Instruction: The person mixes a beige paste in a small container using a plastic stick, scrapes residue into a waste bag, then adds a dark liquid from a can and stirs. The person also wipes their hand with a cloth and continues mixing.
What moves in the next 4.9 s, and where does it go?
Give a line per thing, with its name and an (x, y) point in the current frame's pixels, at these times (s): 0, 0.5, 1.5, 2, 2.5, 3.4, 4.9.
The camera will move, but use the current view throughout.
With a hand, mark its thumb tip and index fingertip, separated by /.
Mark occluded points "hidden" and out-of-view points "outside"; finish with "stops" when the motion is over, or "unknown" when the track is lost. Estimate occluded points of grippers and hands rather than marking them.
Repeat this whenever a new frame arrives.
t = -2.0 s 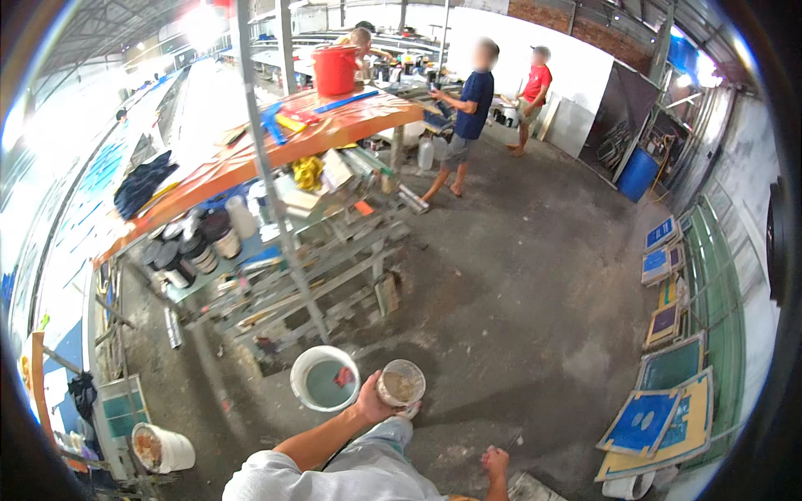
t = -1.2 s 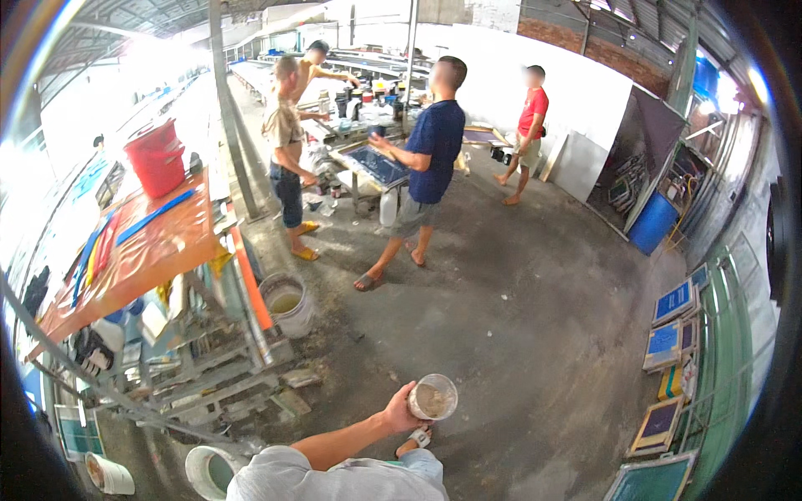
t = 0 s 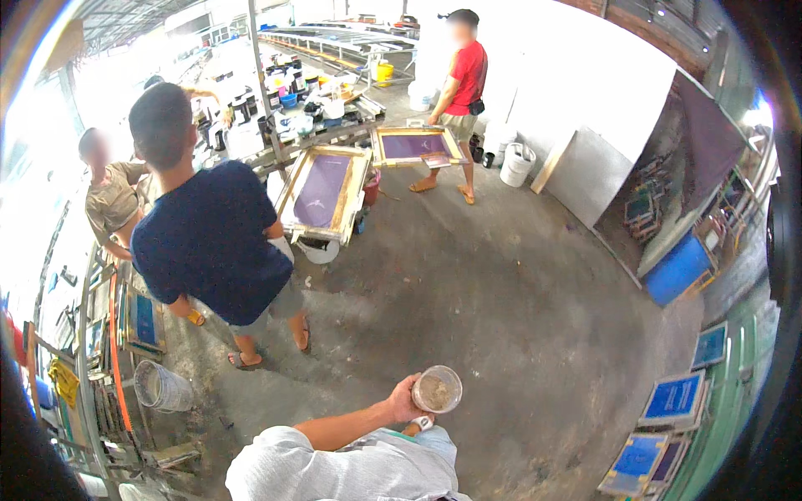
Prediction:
clear plastic cup of beige paste: (437, 390) (476, 282) (506, 166) (496, 131) (462, 112) (413, 93) (357, 86)
left hand: (418, 372)/(439, 378) (458, 272)/(473, 273) (494, 163)/(502, 162) (486, 126)/(492, 130) (457, 108)/(463, 112) (407, 93)/(408, 93) (360, 86)/(353, 87)
right hand: (432, 485)/(432, 487) (544, 326)/(542, 330) (549, 193)/(548, 195) (532, 208)/(534, 214) (499, 163)/(500, 169) (449, 123)/(452, 126) (354, 99)/(355, 100)

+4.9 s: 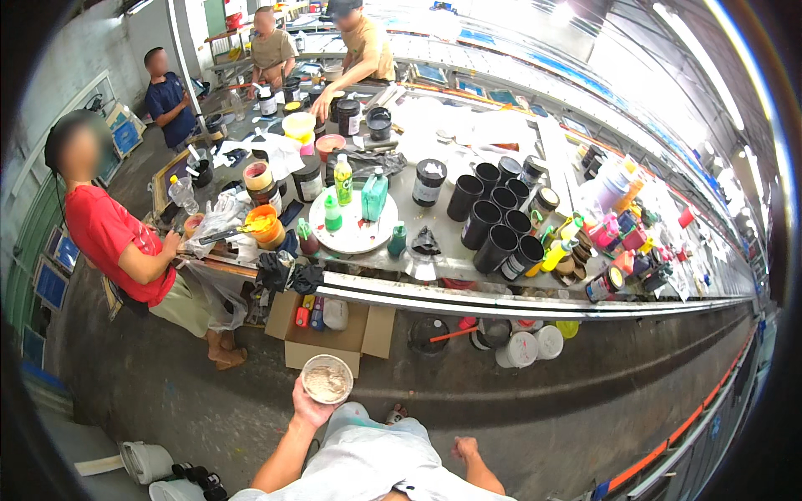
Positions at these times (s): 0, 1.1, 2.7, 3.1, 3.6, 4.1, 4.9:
clear plastic cup of beige paste: (327, 380) (285, 355) (344, 284) (335, 281) (325, 307) (316, 314) (332, 327)
left hand: (301, 373)/(325, 365) (266, 357)/(285, 338) (345, 272)/(342, 276) (340, 269)/(338, 271) (323, 304)/(332, 292) (304, 310)/(322, 297) (317, 331)/(324, 316)
right hand: (454, 438)/(452, 442) (372, 337)/(366, 333) (362, 344)/(360, 342) (355, 337)/(354, 335) (355, 332)/(355, 330) (356, 328)/(358, 326) (383, 313)/(379, 314)

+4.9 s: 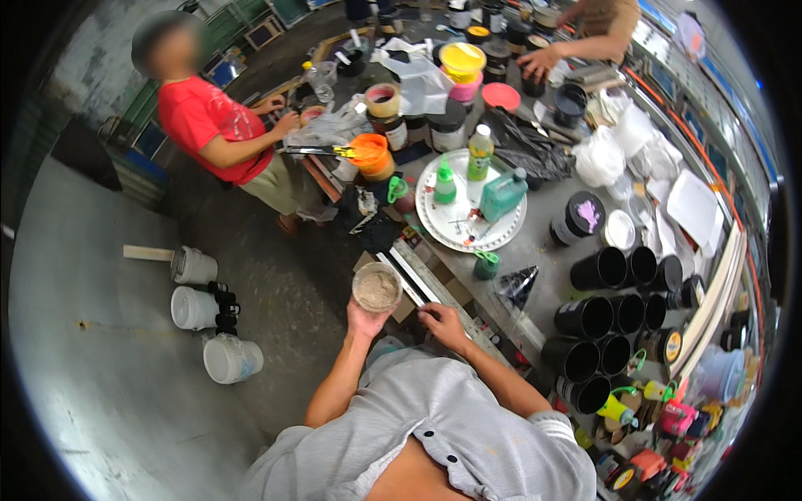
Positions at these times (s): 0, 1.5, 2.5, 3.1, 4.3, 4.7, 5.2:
clear plastic cup of beige paste: (376, 288) (393, 283) stops
black lidded jar with white label: (535, 73) (535, 73) (625, 163) (540, 308) (545, 312) stops
left hand: (356, 286)/(375, 275) (378, 271)/(401, 270) (348, 336)/(348, 339) (351, 350)/(350, 354) (363, 354)/(364, 357) (359, 375)/(360, 379) (359, 358)/(359, 362)
right hand: (421, 315)/(420, 311) (561, 183)/(564, 176) (596, 201)/(629, 165) (511, 323)/(559, 323) (614, 137)/(619, 133) (615, 143)/(618, 137) (615, 150)/(618, 149)

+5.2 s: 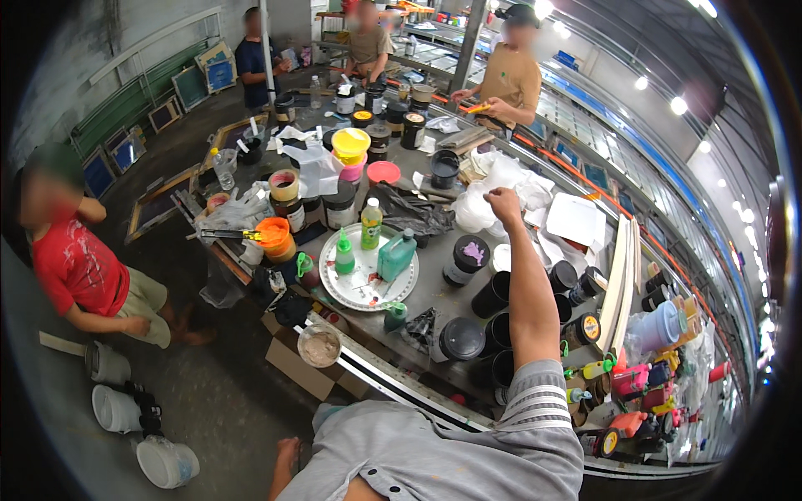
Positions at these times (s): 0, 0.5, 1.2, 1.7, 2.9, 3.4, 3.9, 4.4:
scissors with red and yellow handles: (475, 109) (475, 109) (449, 182) (425, 242) (519, 249) (485, 264) (418, 343) (448, 257)
left hand: (297, 437)/(298, 441) (299, 451)/(300, 458) (301, 434)/(304, 442) (290, 430)/(289, 428) (364, 347)/(376, 348) (362, 344)/(370, 343) (362, 358)/(365, 344) (297, 321)/(334, 319)
right hand: (486, 194)/(489, 192) (496, 160)/(492, 163) (503, 171)/(497, 169) (407, 264)/(408, 258) (490, 286)/(493, 281) (482, 293)/(482, 286) (418, 339)/(417, 330) (462, 270)/(454, 260)

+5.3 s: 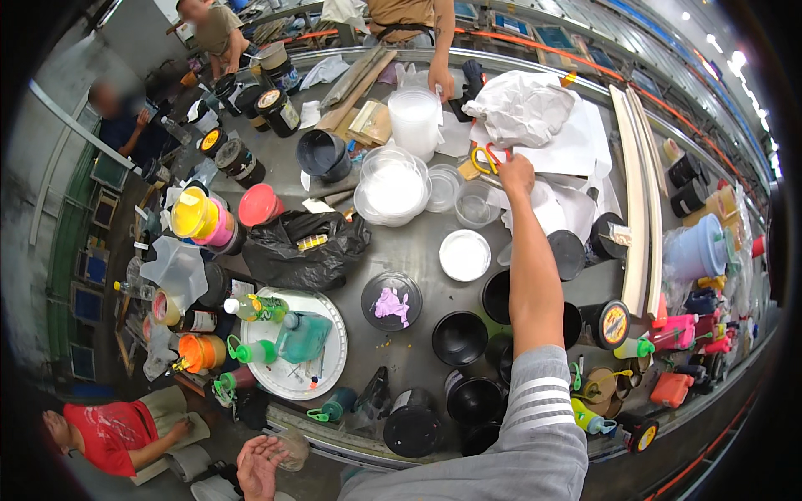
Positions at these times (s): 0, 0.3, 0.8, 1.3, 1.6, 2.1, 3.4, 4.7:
clear plastic cup of beige paste: (292, 450) (292, 450) (292, 450) (287, 445) (267, 451) outside outside (109, 462)
white plastic stirring stick: hidden hidden hidden (581, 113) (335, 380) outside outside (112, 456)
left hand: (247, 453)/(262, 434) (246, 440)/(264, 422) (216, 452)/(220, 446) (341, 442)/(292, 425) (316, 437)/(280, 423) outside/(235, 489) outside (119, 463)/(114, 453)
right hand: (504, 161)/(513, 163) (500, 117)/(494, 128) (524, 119)/(517, 107) (589, 131)/(568, 127) (357, 402)/(361, 396) (219, 498)/(209, 500) outside (110, 450)/(109, 450)

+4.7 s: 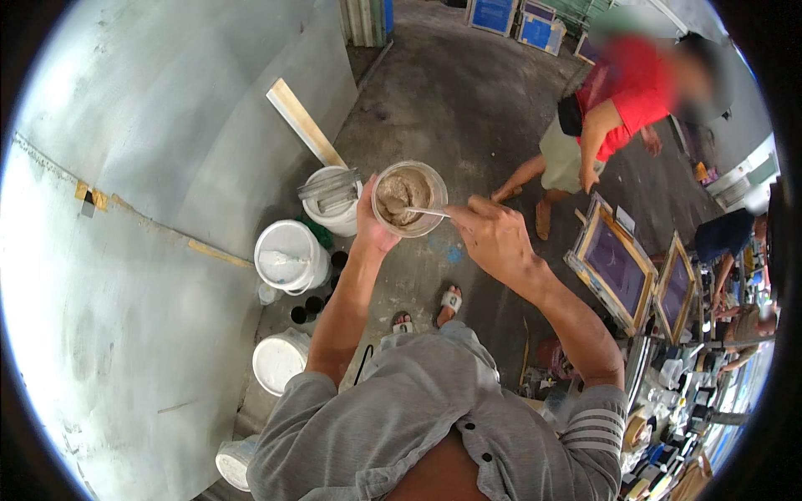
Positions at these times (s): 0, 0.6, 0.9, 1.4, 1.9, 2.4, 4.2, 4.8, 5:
clear plastic cup of beige paste: (409, 199) (438, 58) (459, 24) outside (552, 1) (595, 20) (680, 91) (689, 96) (693, 102)
white plastic stirring stick: (427, 212) (451, 49) (468, 24) (515, 5) (560, 5) (593, 17) (685, 86) (692, 95) (693, 103)
left hand: (371, 178)/(404, 169) (403, 44)/(426, 44) (429, 13)/(448, 13) outside outside (589, 10)/(599, 20) (681, 89)/(687, 100) (689, 94)/(694, 104) (694, 100)/(698, 110)
right hand: (459, 223)/(452, 210) (477, 67)/(466, 50) (487, 39)/(481, 25) (525, 16)/(525, 11) (569, 17)/(567, 9) (597, 27)/(598, 21) (682, 90)/(684, 89) (690, 99)/(691, 98) (691, 106)/(693, 107)

